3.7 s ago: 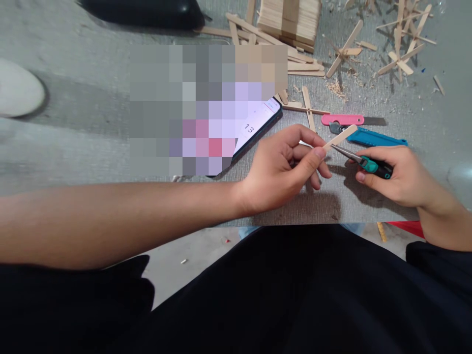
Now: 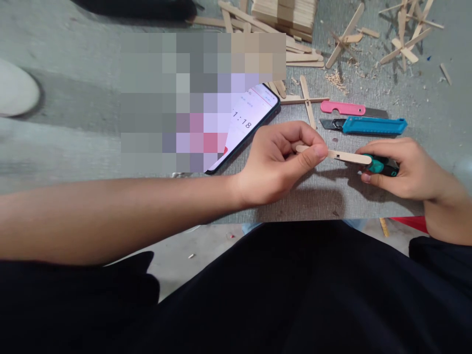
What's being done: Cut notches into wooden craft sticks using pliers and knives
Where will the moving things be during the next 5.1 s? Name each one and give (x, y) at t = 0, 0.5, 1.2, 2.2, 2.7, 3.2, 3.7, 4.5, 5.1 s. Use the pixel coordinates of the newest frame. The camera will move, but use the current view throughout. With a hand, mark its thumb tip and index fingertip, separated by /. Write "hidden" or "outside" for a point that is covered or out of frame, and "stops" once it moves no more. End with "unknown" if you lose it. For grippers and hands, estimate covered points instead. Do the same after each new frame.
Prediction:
notched wooden craft stick: (333, 154) (334, 141) (331, 147) (333, 153) (333, 157) (333, 161) (329, 157) (331, 152) (332, 146)
left hand: (349, 154)/(318, 162) (335, 144)/(317, 155) (337, 152)/(317, 160) (336, 149)/(317, 161) (338, 152)/(318, 162) (341, 172)/(320, 167) (340, 163)/(319, 163) (333, 147)/(315, 160) (333, 145)/(315, 155)
right hand: (357, 178)/(351, 168) (357, 170)/(353, 164) (355, 170)/(358, 172) (357, 174)/(365, 176) (359, 176)/(358, 174) (361, 180)/(354, 171) (359, 179)/(352, 172) (357, 178)/(350, 171) (358, 173)/(353, 170)

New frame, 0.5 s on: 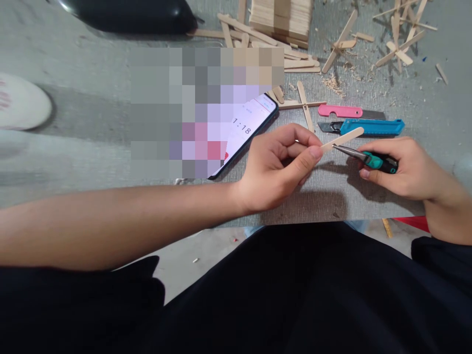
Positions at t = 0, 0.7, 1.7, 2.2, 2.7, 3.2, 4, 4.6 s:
notched wooden craft stick: (330, 145) (328, 150) (330, 156) (331, 159) (331, 164) (327, 160) (328, 155) (330, 150)
left hand: (331, 148)/(315, 158) (334, 155)/(315, 163) (333, 152)/(316, 164) (335, 155)/(317, 165) (339, 174)/(319, 169) (337, 166)/(317, 166) (330, 151)/(313, 163) (330, 149)/(313, 159)
right hand: (356, 172)/(351, 166) (354, 172)/(357, 174) (356, 175)/(364, 177) (358, 178)/(356, 175) (360, 181)/(353, 173) (358, 180)/(351, 173) (356, 180)/(349, 172) (357, 174)/(352, 171)

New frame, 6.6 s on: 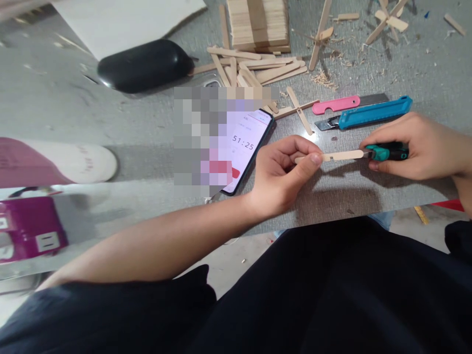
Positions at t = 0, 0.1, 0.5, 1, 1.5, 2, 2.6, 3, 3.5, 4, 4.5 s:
notched wooden craft stick: (328, 156) (329, 158) (330, 162) (313, 139) (311, 138) (301, 134) (314, 141) (305, 138) (298, 128) (319, 147) (321, 150)
green-handled needle-nose pliers: (379, 152) (379, 153) (380, 156) (382, 144) (358, 156) (361, 150) (360, 159) stops
pink-handled knife: (347, 102) (347, 102) (347, 102) (347, 102) (347, 102) (347, 102) (330, 93) outside (365, 87) (341, 141) (344, 146)
left hand: (332, 155)/(320, 168) (333, 154)/(321, 168) (337, 154)/(321, 170) (316, 143)/(306, 156) (312, 135)/(304, 151) (302, 134)/(297, 145) (314, 146)/(308, 149) (301, 135)/(299, 148) (294, 128)/(293, 144) (315, 146)/(317, 161) (320, 152)/(314, 166)
right hand: (367, 167)/(372, 168) (367, 166)/(372, 168) (371, 169)/(375, 169) (370, 157)/(372, 156) (347, 170)/(348, 147) (347, 151)/(348, 137) (330, 106)/(339, 99) unknown

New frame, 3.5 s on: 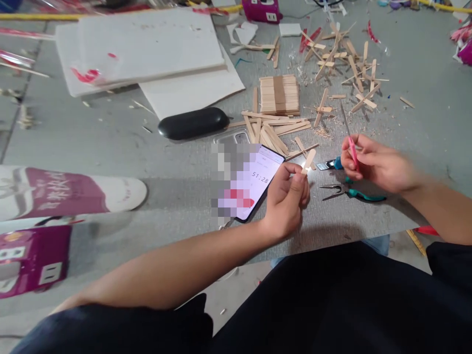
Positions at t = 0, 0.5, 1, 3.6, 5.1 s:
notched wooden craft stick: (306, 168) (321, 182) (324, 184) (326, 192) (327, 192)
pink-handled knife: (351, 146) (335, 178) (336, 182) hidden hidden
left hand: (305, 170)/(301, 179) (319, 182)/(319, 192) (323, 186)/(318, 196) (331, 197)/(318, 203) (338, 198)/(324, 206)
right hand: (353, 158)/(350, 153) (339, 182)/(329, 183) (343, 182)/(336, 187) unknown

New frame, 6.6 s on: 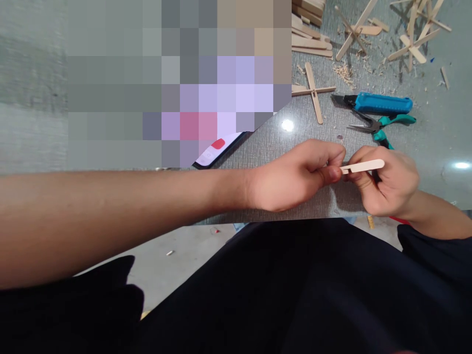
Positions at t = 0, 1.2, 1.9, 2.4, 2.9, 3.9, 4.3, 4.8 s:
notched wooden craft stick: (347, 170) (347, 168) (344, 173) (346, 171) (342, 155) (333, 133) (333, 133) (333, 129)
green-handled needle-nose pliers: (381, 127) (381, 127) (381, 127) (381, 127) (381, 127) (381, 127) (381, 131) (386, 137)
left hand: (369, 178)/(320, 179) (376, 179)/(318, 179) (365, 185)/(318, 184) (375, 182)/(319, 181) (361, 168)/(323, 170) (351, 135)/(324, 149) (344, 133)/(323, 148) (340, 134)/(323, 147)
right hand: (346, 172)/(349, 180) (345, 169)/(344, 174) (347, 173)/(349, 183) (347, 173)/(347, 180) (335, 159)/(338, 162) (347, 156)/(357, 144) (369, 148)/(378, 127) (382, 149)/(378, 138)

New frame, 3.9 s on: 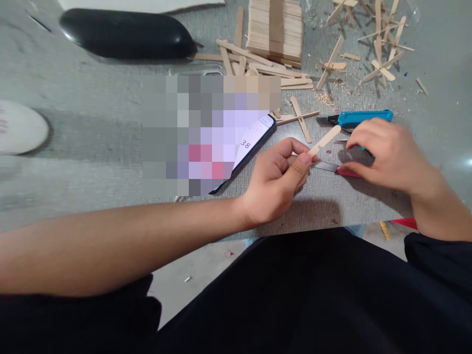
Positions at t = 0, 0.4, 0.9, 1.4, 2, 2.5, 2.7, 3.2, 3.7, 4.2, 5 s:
notched wooden craft stick: (314, 150) (316, 150) (313, 147) (322, 155) (323, 164) (324, 163) (324, 163) (323, 163) (325, 162) (311, 144) (309, 145)
green-handled needle-nose pliers: (363, 148) (369, 140) (371, 146) (367, 153) (367, 160) (368, 160) (368, 159) (366, 159) (366, 160) (364, 151) (365, 161)
left hand: (327, 151)/(312, 164) (322, 149)/(311, 163) (318, 151)/(310, 163) (326, 157)/(315, 170) (332, 171)/(316, 178) (338, 170)/(315, 179) (328, 166)/(313, 178) (339, 169)/(308, 179) (336, 161)/(310, 177) (321, 144)/(303, 163) (309, 146)/(302, 158)
right hand: (338, 167)/(348, 154) (362, 156)/(367, 136) (372, 156)/(365, 147) (363, 163)/(353, 156) (358, 170)/(355, 165) (356, 172)/(353, 169) (355, 172)/(352, 169) (356, 172)/(349, 170) (357, 173)/(349, 169) (360, 160)/(351, 155) (367, 167)/(361, 156)

